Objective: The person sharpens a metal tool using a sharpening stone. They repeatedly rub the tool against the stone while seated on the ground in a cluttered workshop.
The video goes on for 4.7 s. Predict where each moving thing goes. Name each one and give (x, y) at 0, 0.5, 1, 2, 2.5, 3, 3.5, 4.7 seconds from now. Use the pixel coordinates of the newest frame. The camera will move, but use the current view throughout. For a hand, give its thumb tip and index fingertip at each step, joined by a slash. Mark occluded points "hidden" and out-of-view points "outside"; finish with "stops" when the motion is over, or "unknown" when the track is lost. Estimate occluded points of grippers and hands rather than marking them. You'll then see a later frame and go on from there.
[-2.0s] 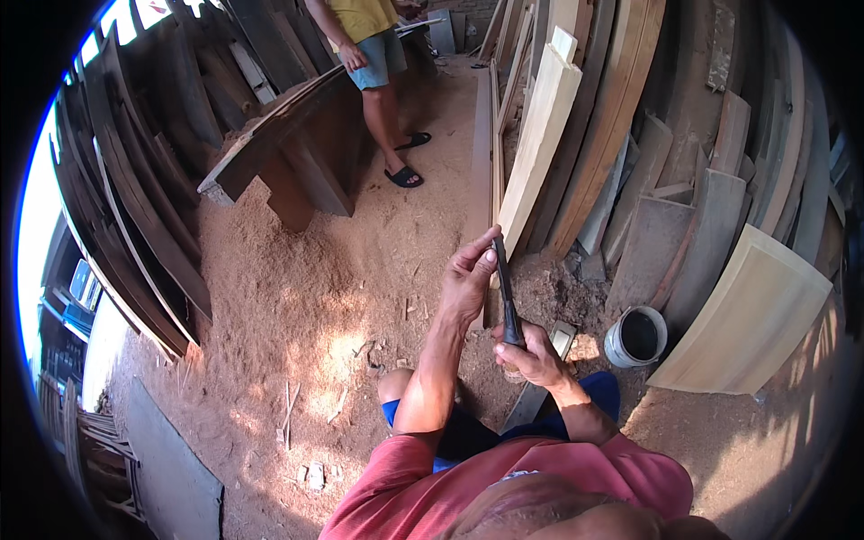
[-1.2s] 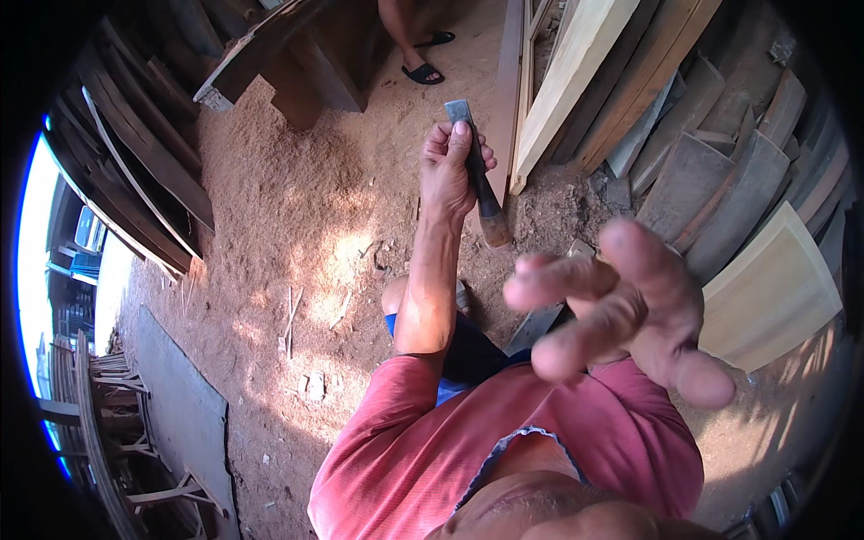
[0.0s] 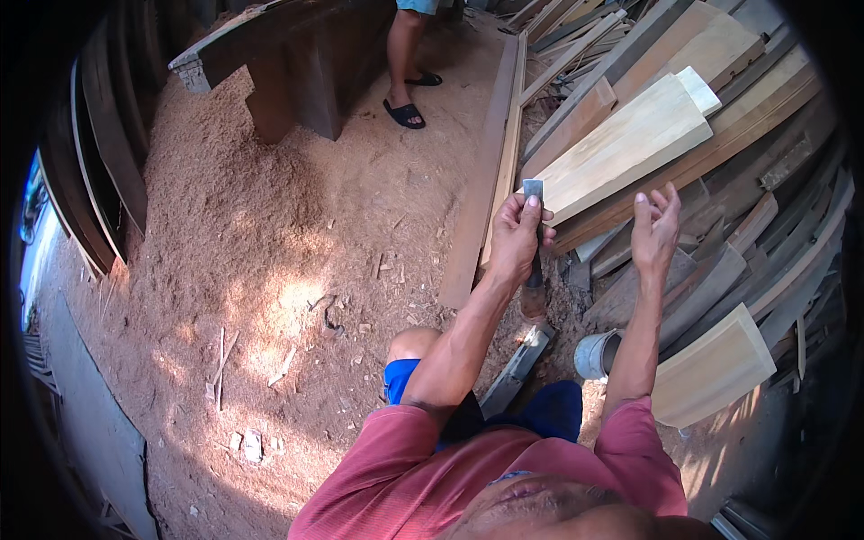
metal chisel with wooden handle: (535, 259) (498, 307) (479, 320) (382, 118) (429, 17) (443, 63) (426, 100) (371, 473)
left hand: (536, 197)/(539, 206) (495, 262)/(497, 270) (502, 243)/(504, 260) (382, 105)/(385, 124) outside/(454, 10) (444, 46)/(453, 51) (403, 78)/(407, 91) (425, 217)/(421, 226)
right hand: (633, 200)/(664, 189) (627, 171)/(646, 169) (616, 197)/(617, 222) outside (438, 49)/(441, 53) (431, 61)/(437, 79) (408, 99)/(426, 125) (340, 454)/(328, 461)

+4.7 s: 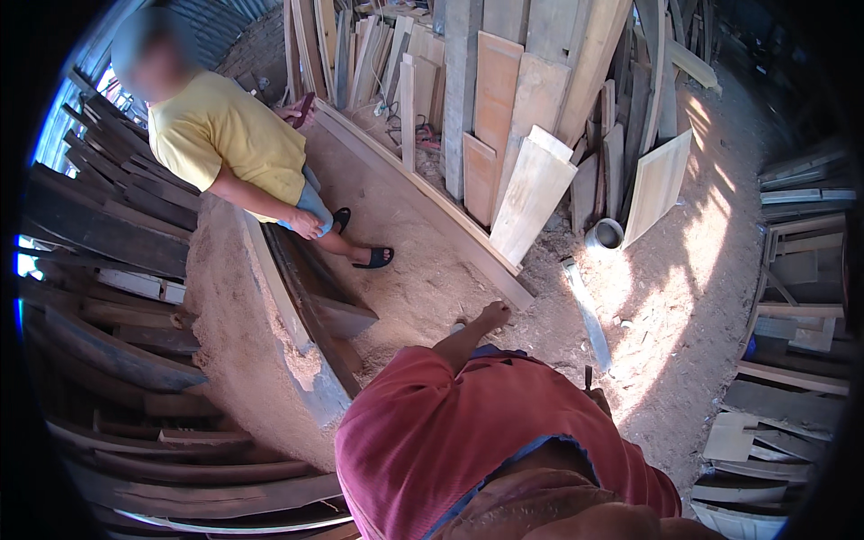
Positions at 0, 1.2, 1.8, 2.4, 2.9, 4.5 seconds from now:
metal chisel with wooden handle: (589, 382) (595, 371) (605, 396) (606, 406) (606, 410) (629, 368)
left hand: (507, 314)/(504, 315) (480, 372)/(475, 367) (499, 362)/(493, 356) (501, 358)/(498, 355) (501, 359)/(497, 355) (539, 323)/(532, 323)
right hand: (576, 391)/(577, 398) (589, 383)/(590, 388) (600, 398)/(600, 404) (592, 412)/(592, 418) (600, 413)/(597, 417) (623, 375)/(627, 378)

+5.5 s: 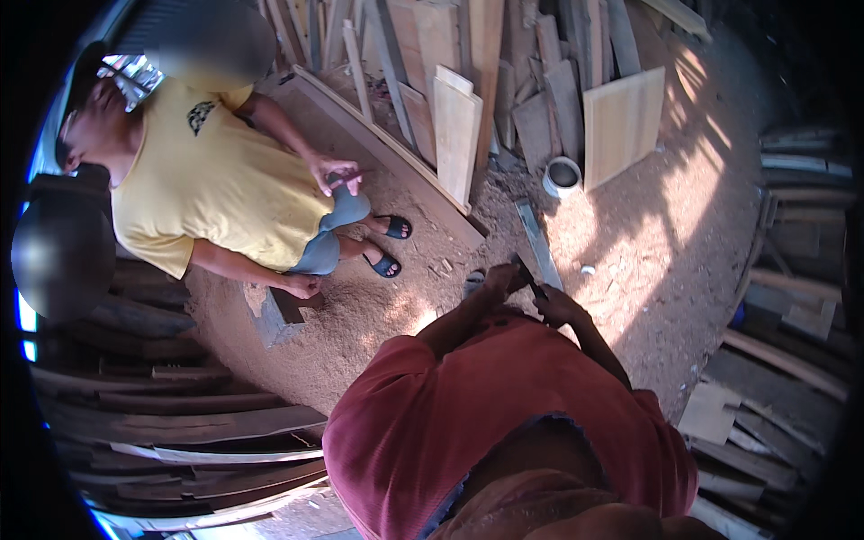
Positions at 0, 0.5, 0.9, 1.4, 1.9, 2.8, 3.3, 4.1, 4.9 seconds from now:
metal chisel with wooden handle: (535, 288) (563, 297) (589, 251) (604, 201) (592, 174) (599, 156) (596, 156) (581, 136) (586, 149)
left hand: (518, 279)/(518, 270) (533, 254)/(537, 259) (554, 225)/(553, 230) (602, 182)/(604, 182) (575, 147)/(577, 152) (577, 136)/(560, 128) (574, 136)/(555, 127) (538, 115)/(543, 121) (545, 128)/(564, 133)
right hand: (534, 302)/(536, 294) (566, 312)/(567, 309) (587, 264)/(589, 261) (595, 221)/(595, 225) (594, 190)/(603, 186) (604, 168)/(607, 174) (601, 167)/(606, 173) (589, 149)/(588, 136) (592, 164)/(597, 162)

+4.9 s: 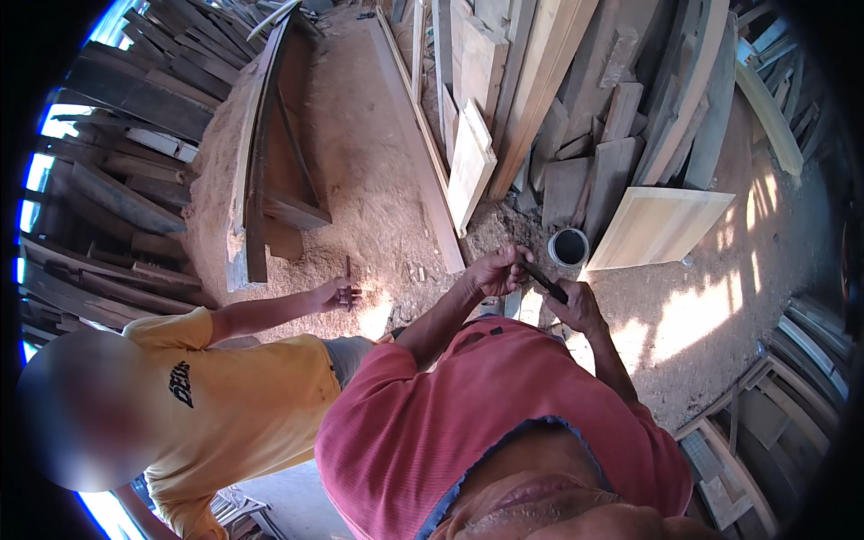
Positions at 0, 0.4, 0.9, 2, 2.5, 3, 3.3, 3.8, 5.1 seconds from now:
metal chisel with wooden handle: (547, 283) (550, 285) (595, 302) (548, 327) (562, 305) (556, 296) (554, 295) (553, 289) (522, 271)
left hand: (510, 244)/(530, 257) (512, 237)/(529, 257) (560, 283)/(560, 279) (568, 264)/(570, 258) (568, 253)/(570, 252) (552, 273)/(567, 264) (540, 283)/(554, 272) (552, 257)/(556, 267) (520, 268)/(524, 257)
right hand: (546, 299)/(556, 297) (548, 299)/(557, 297) (591, 322)/(592, 323) (542, 329)/(543, 334) (556, 310)/(555, 307) (552, 300)/(551, 299) (551, 298)/(548, 297) (551, 297)/(557, 288) (519, 276)/(524, 259)

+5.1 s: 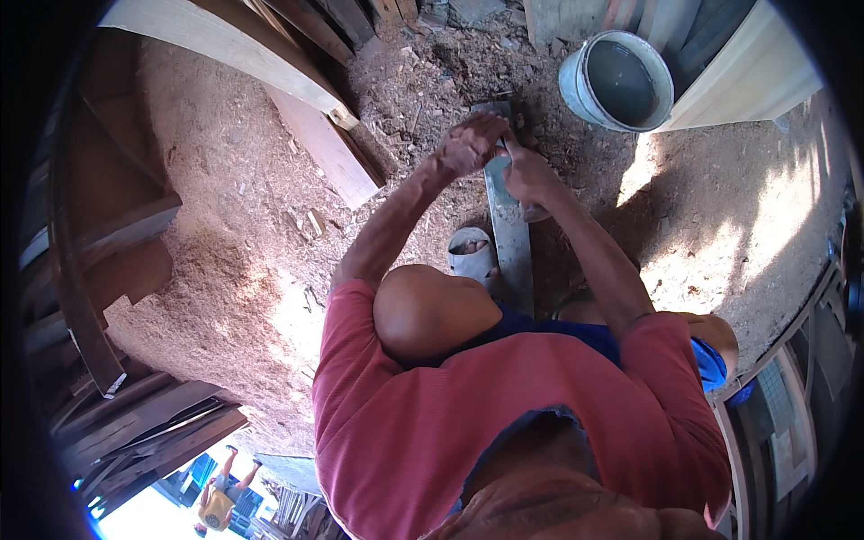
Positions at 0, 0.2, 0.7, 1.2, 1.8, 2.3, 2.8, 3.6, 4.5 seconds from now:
metal chisel with wooden handle: (512, 159) (517, 238) (516, 233) (516, 231) (507, 176) (508, 170) (503, 165) (516, 235) (514, 215)
left hand: (503, 152)/(507, 125) (508, 226)/(512, 208) (504, 221)/(513, 199) (506, 216)/(512, 194) (508, 180)/(508, 145) (508, 169)/(509, 140) (501, 165)/(507, 133) (507, 226)/(515, 206) (506, 212)/(511, 178)
right hand: (508, 172)/(509, 130) (513, 251)/(519, 201) (513, 244)/(519, 194) (515, 237)/(519, 189) (511, 204)/(516, 154) (512, 194)/(517, 146) (506, 190)/(513, 144) (513, 256)/(520, 208) (515, 238)/(519, 193)

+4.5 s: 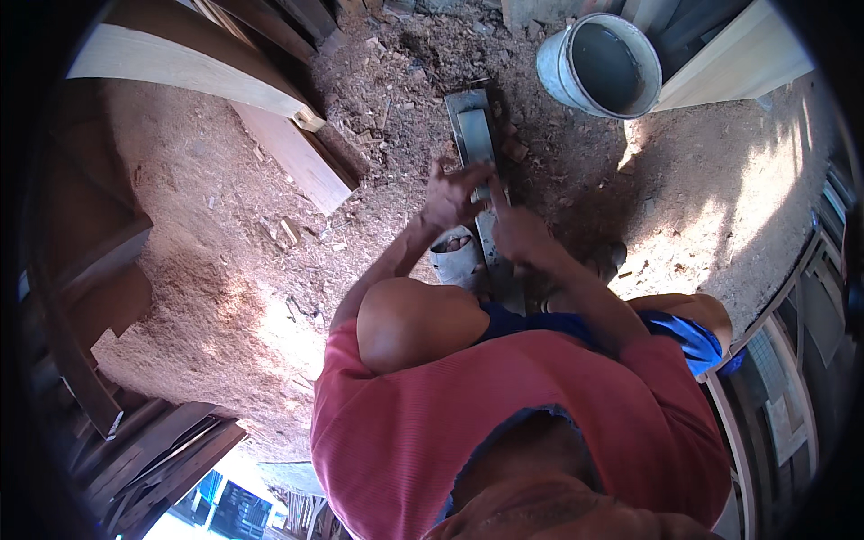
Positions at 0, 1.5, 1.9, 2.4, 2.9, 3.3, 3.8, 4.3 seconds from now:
metal chisel with wooden handle: (495, 207) (492, 205) (486, 148) (480, 144) (481, 139) (481, 137) (483, 142) (482, 149)
left hand: (487, 204)/(490, 169) (487, 211)/(493, 168) (487, 151)/(477, 106) (481, 142)/(478, 105) (483, 146)/(479, 107) (479, 137)/(480, 105) (481, 145)/(479, 111) (477, 145)/(477, 108)
right hand: (498, 231)/(499, 183) (496, 231)/(494, 177) (493, 167)/(486, 123) (485, 162)/(480, 116) (488, 162)/(480, 121) (484, 161)/(484, 115) stops

